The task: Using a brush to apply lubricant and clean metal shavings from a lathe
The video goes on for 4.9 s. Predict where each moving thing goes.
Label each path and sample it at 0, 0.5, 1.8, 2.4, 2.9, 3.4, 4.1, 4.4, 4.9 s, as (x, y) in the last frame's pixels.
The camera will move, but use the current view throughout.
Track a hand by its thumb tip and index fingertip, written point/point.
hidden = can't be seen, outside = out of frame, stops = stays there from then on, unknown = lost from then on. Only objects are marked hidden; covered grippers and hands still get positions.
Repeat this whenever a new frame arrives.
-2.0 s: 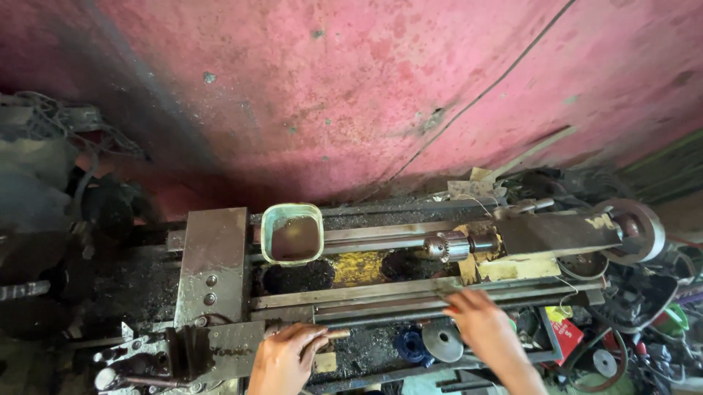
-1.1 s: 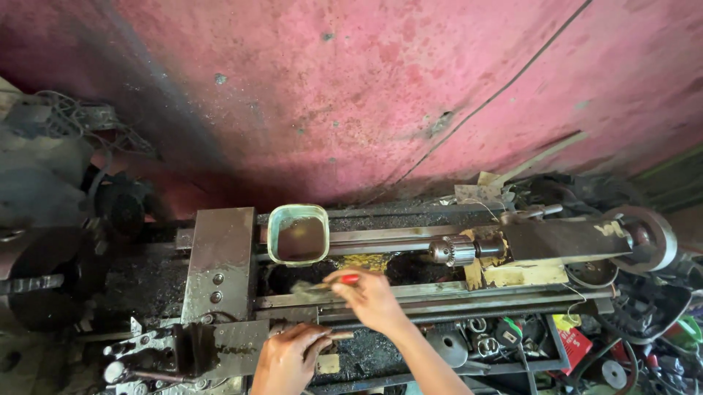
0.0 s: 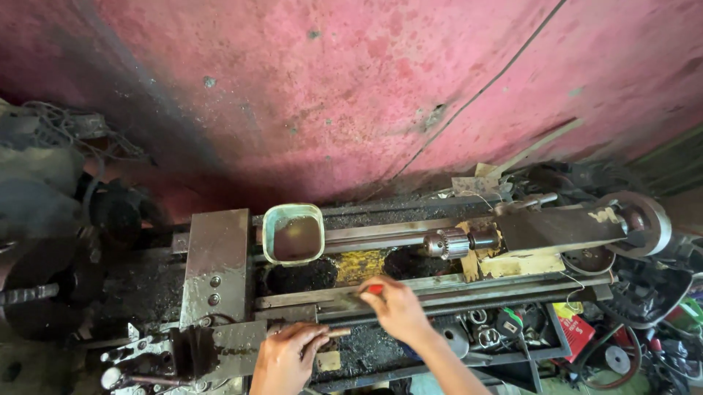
red-handled brush: (360, 293) (466, 282) (473, 283) (393, 300) (437, 288) (454, 295) (414, 292) (472, 285) (424, 304)
right hand: (366, 294)/(364, 292) (463, 288)/(466, 281) (474, 291)/(475, 286) (395, 306)/(395, 299) (442, 289)/(447, 286) (455, 303)/(457, 298) (422, 291)/(426, 290) (470, 292)/(469, 285) (431, 312)/(431, 304)

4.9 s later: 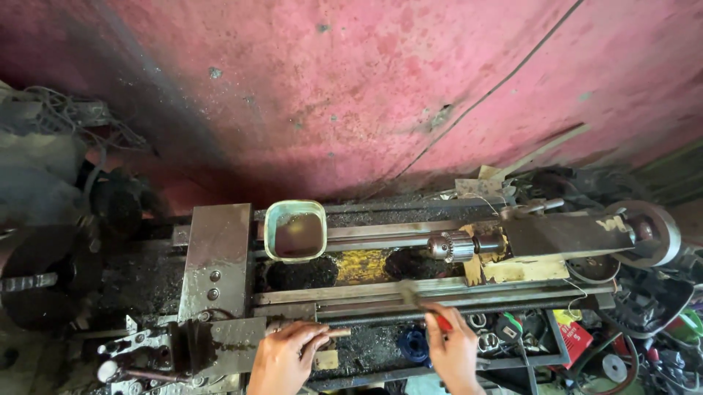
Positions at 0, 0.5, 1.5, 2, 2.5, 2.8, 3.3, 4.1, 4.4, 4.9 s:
red-handled brush: (424, 306) (326, 291) (288, 289) (405, 284) (371, 293) (448, 288) (416, 296) (417, 307) (424, 304) (467, 305)
right hand: (430, 315)/(431, 307) (337, 291)/(333, 284) (297, 288)/(291, 289) (402, 280)/(405, 281) (379, 292)/(383, 291) (448, 289)/(452, 288) (425, 297)/(430, 293) (421, 318)/(422, 311) (434, 313)/(434, 305) (460, 314)/(465, 308)

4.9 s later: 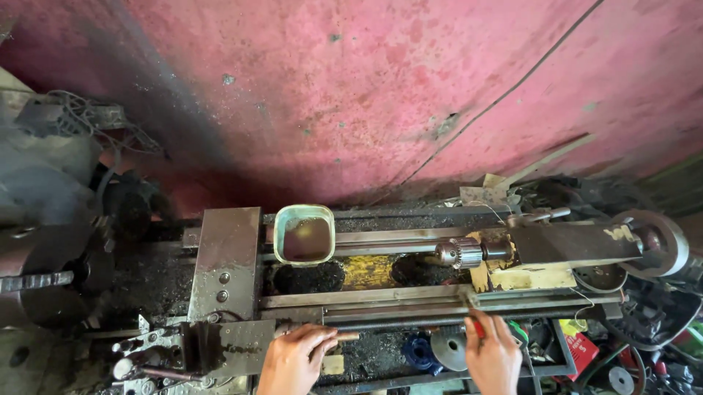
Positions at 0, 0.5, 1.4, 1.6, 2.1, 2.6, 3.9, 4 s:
red-handled brush: (473, 312) (378, 307) (440, 311) (389, 312) (405, 305) (468, 313) (420, 299) (418, 293)
right hand: (467, 321)/(471, 315) (385, 319)/(385, 309) (437, 319)/(439, 314) (392, 318)/(393, 312) (409, 306)/(410, 301) (462, 321)/(467, 315) (418, 302)/(418, 297) (416, 297)/(416, 293)

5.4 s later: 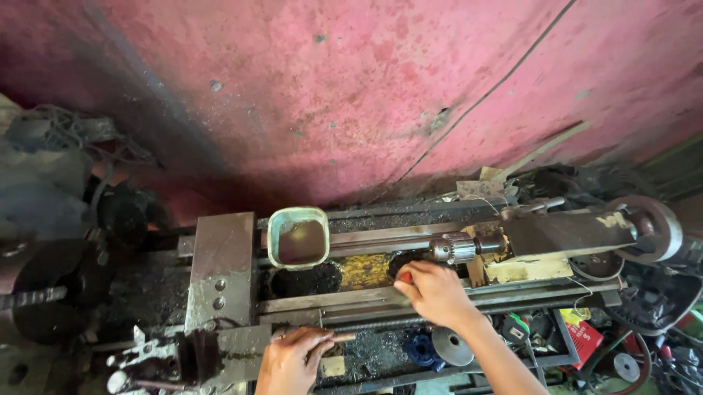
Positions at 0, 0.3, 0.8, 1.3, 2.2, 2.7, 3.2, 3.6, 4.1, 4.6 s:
red-handled brush: (403, 280) (400, 290) (418, 294) (472, 298) (444, 290) (452, 301) (414, 308) (479, 299) (389, 300) (358, 294)
right hand: (394, 286)/(398, 284) (398, 290)/(398, 289) (425, 292)/(426, 287) (469, 303)/(477, 305) (449, 296)/(451, 290) (448, 321)/(455, 315) (424, 318)/(423, 306) (478, 312)/(480, 303) (394, 307)/(395, 300) (366, 292)/(365, 287)

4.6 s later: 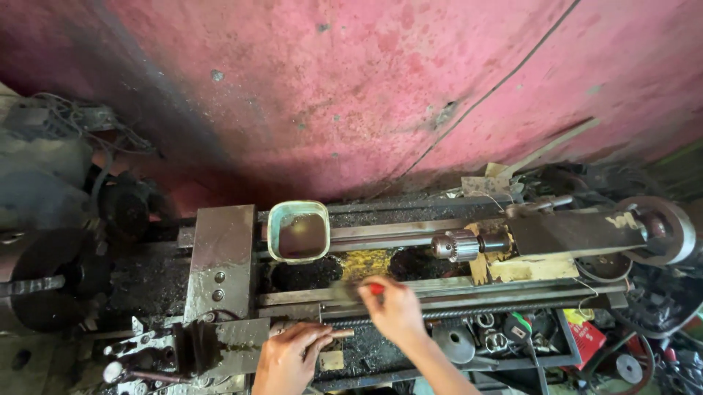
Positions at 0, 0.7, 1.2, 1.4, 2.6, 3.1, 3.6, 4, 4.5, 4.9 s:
red-handled brush: (358, 290) (373, 301) (474, 300) (457, 317) (484, 320) (365, 323) (420, 323) (522, 328) (434, 331) (365, 333)
right hand: (366, 288)/(365, 282) (381, 304)/(377, 297) (475, 305)/(476, 302) (455, 327)/(456, 322) (480, 334)/(484, 327) (371, 334)/(369, 328) (429, 335)/(427, 322) (520, 339)/(524, 329) (431, 345)/(432, 331) (371, 338)/(367, 327)

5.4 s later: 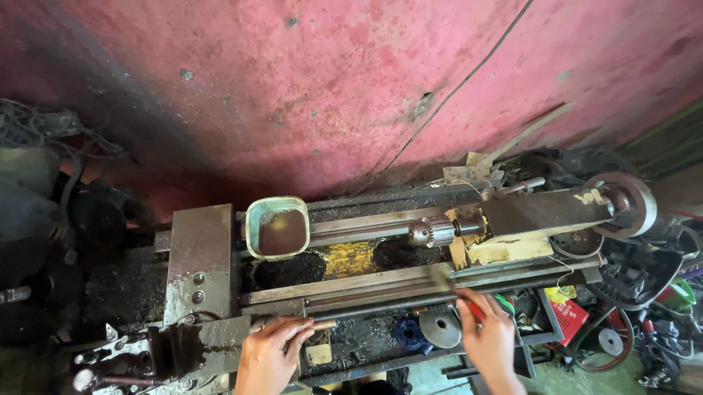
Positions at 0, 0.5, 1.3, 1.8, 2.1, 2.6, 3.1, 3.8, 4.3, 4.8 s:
red-handled brush: (458, 293) (436, 289) (380, 301) (471, 282) (450, 288) (364, 294) (455, 278) (413, 292) (337, 300) (350, 285)
right hand: (460, 303)/(460, 292) (428, 317)/(422, 295) (387, 304)/(387, 293) (473, 290)/(474, 283) (446, 294)/(452, 290) (370, 301)/(369, 294) (456, 286)/(460, 282) (408, 301)/(414, 295) (342, 305)/(340, 298) (351, 285)/(352, 281)

